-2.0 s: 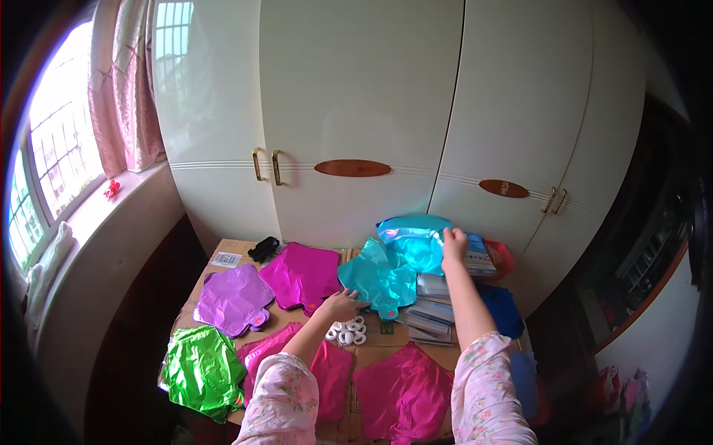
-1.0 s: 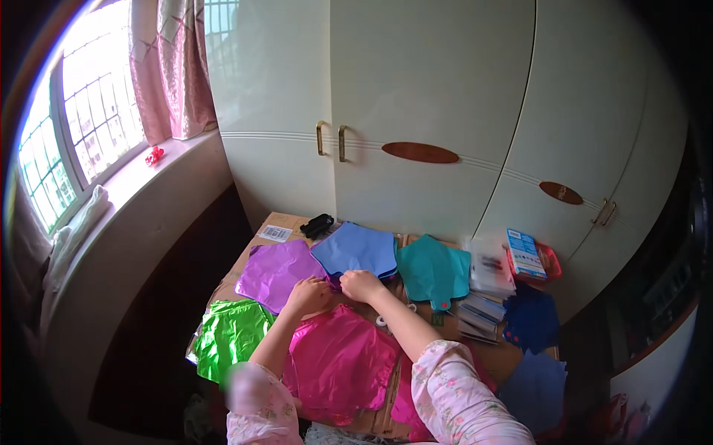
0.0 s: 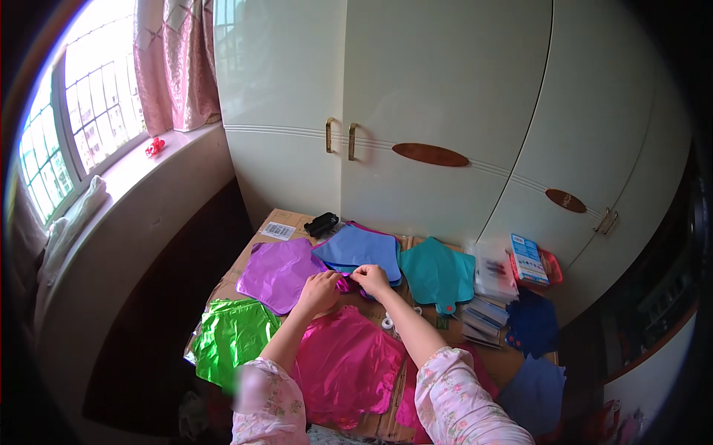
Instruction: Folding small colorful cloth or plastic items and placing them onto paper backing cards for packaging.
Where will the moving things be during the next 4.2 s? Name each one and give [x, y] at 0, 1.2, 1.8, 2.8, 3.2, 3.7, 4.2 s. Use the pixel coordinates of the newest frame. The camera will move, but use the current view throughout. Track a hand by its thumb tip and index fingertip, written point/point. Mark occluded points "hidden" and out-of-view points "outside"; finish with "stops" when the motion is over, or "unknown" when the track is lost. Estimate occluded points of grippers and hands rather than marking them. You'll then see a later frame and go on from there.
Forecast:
stack of foil star balloons, blue on top: [360, 251] [362, 232] [442, 197] [296, 266] [290, 268] [288, 266] [293, 261]
magenta foil star balloon: [344, 284] [358, 264] [442, 196] hidden hidden hidden hidden
lilac foil star balloon: [278, 273] [278, 273] [278, 273] [278, 273] [278, 273] [278, 273] [275, 288]
left hand: [336, 289]/[340, 275] [345, 289]/[347, 285] [347, 286]/[347, 282] [276, 287]/[268, 281] [260, 284]/[261, 287] [270, 309]/[270, 300] [276, 301]/[260, 283]
right hand: [351, 274]/[355, 276] [381, 246]/[383, 248] [477, 184]/[481, 186] [295, 305]/[295, 305] [290, 311]/[291, 307] [286, 298]/[290, 293] [291, 286]/[294, 285]

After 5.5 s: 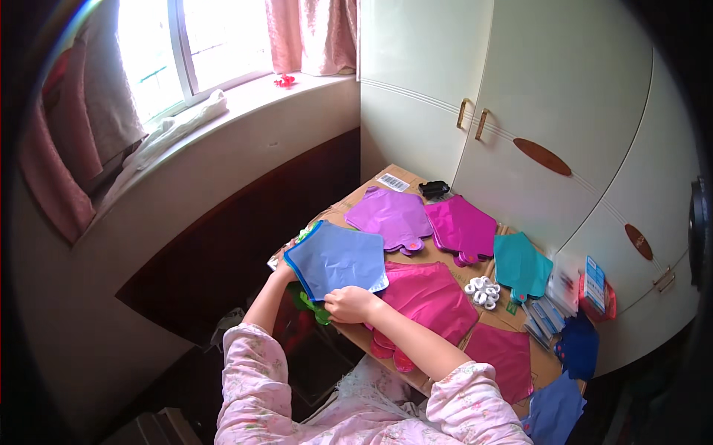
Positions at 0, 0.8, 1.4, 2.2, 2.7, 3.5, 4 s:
stack of foil star balloons, blue on top: [338, 260] [336, 261] [335, 260] [570, 268] [493, 379] [489, 379] [482, 381]
green foil star balloon: [312, 305] [312, 305] [312, 305] [444, 329] [497, 333] [507, 333] [515, 340]
left hand: [318, 263]/[315, 248] [305, 306]/[308, 298] [305, 296]/[293, 284] [375, 310]/[376, 276] [457, 373]/[465, 358] [467, 333]/[467, 338] [468, 354]/[477, 350]
right hand: [332, 315]/[335, 309] [333, 301]/[331, 296] [333, 299]/[332, 293] [567, 323]/[572, 317] [447, 410]/[451, 401] [500, 412]/[517, 403] [517, 357]/[526, 345]

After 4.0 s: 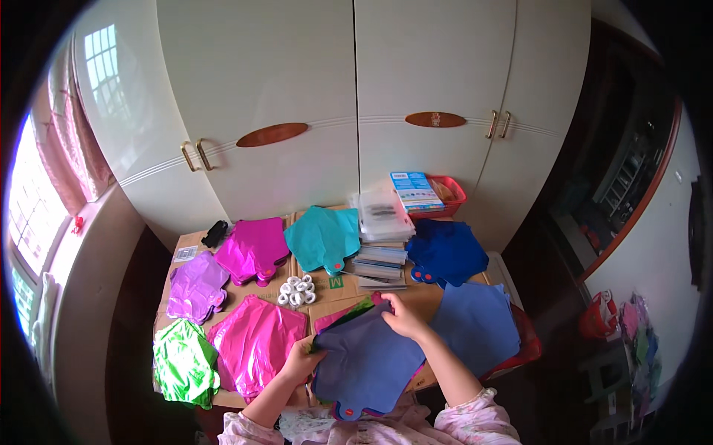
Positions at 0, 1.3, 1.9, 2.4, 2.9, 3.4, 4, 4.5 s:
stack of foil star balloons, blue on top: [367, 358] [358, 354] [358, 370] [356, 363] [377, 366] [366, 366] [366, 363] [364, 361]
left hand: [327, 351]/[332, 342] [319, 377]/[314, 357] [361, 414]/[374, 417] [367, 403]/[379, 411] [367, 412]/[372, 416] [367, 409]/[379, 417] [367, 401]/[379, 412] [371, 399]/[378, 408]
right hand: [383, 313]/[384, 297] [369, 302]/[369, 289] [363, 321]/[357, 310] [373, 323]/[367, 311] [367, 297]/[366, 298] [361, 309]/[371, 310] [358, 306]/[366, 308] [357, 303]/[360, 305]

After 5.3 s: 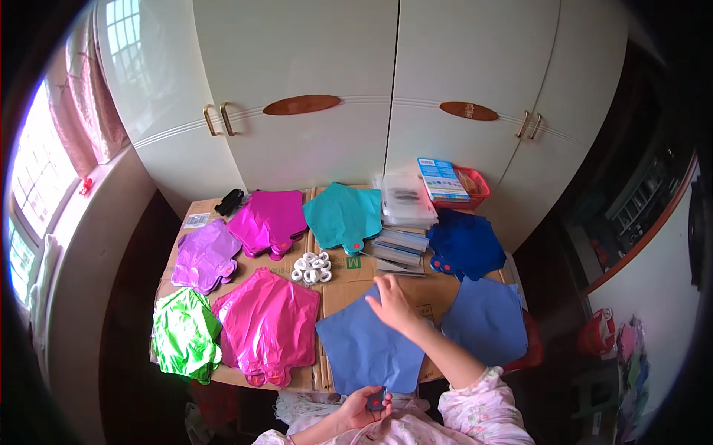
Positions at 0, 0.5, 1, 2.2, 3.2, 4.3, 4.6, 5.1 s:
stack of foil star balloons, blue on top: [370, 345] [372, 341] [372, 343] [387, 342] stops
left hand: [379, 387]/[386, 394] [380, 388]/[385, 395] [357, 385]/[366, 385] [365, 350]/[360, 345] [361, 348]/[347, 322] [366, 349]/[359, 321] [369, 349]/[362, 323] [362, 353]/[358, 320]
right hand: [368, 296]/[376, 281] [364, 335]/[366, 313] [363, 338]/[363, 310] [362, 343]/[356, 317] [360, 341]/[353, 318] [372, 327]/[373, 320] [372, 325]/[375, 324] [375, 325]/[378, 323]

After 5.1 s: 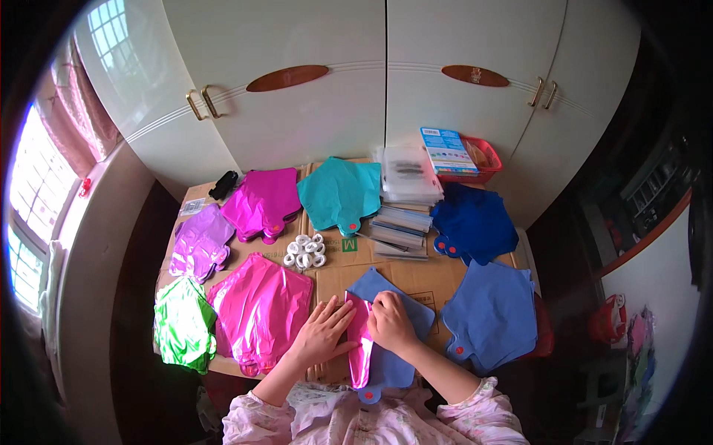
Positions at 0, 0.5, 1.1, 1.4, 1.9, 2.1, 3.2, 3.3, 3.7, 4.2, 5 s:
stack of foil star balloons, blue on top: [383, 333] [383, 332] [384, 333] [384, 332] [385, 331] [385, 331] [377, 316] stops
right hand: [372, 313]/[375, 311] [373, 314]/[376, 312] [359, 342]/[361, 317] [365, 346]/[367, 321] [364, 346]/[368, 322] [364, 346]/[368, 322] [359, 329]/[360, 304] [359, 329]/[360, 304] [359, 329]/[359, 304] [358, 363]/[355, 334] [357, 364]/[356, 333]

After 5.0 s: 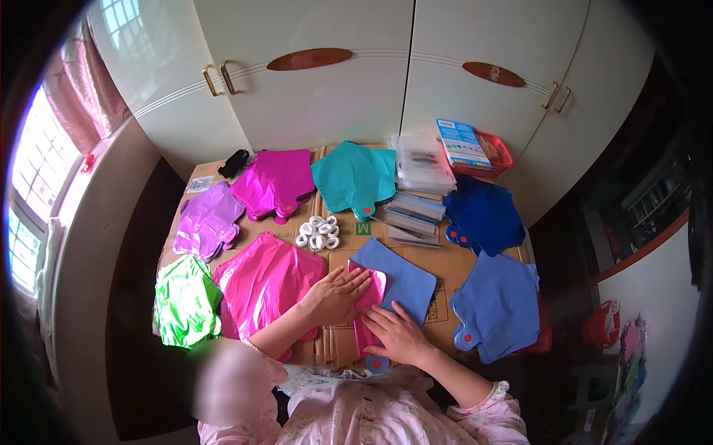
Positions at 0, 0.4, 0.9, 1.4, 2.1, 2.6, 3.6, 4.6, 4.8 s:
stack of foil star balloons, blue on top: [388, 300] [388, 299] [387, 301] [389, 305] [376, 298] [378, 297] [377, 296] stops
left hand: [360, 311]/[371, 279] [359, 334]/[382, 287] [367, 341]/[385, 287] [373, 344]/[385, 288] [375, 344]/[376, 295] [368, 309]/[361, 294] [359, 287]/[354, 283] [383, 315]/[396, 300] [383, 305]/[392, 286]
right hand: [365, 349]/[366, 317] [370, 347]/[370, 317] [396, 275]/[407, 259] [411, 282]/[426, 267] [384, 326]/[392, 298] [382, 327]/[383, 303] [380, 330]/[380, 310] stops

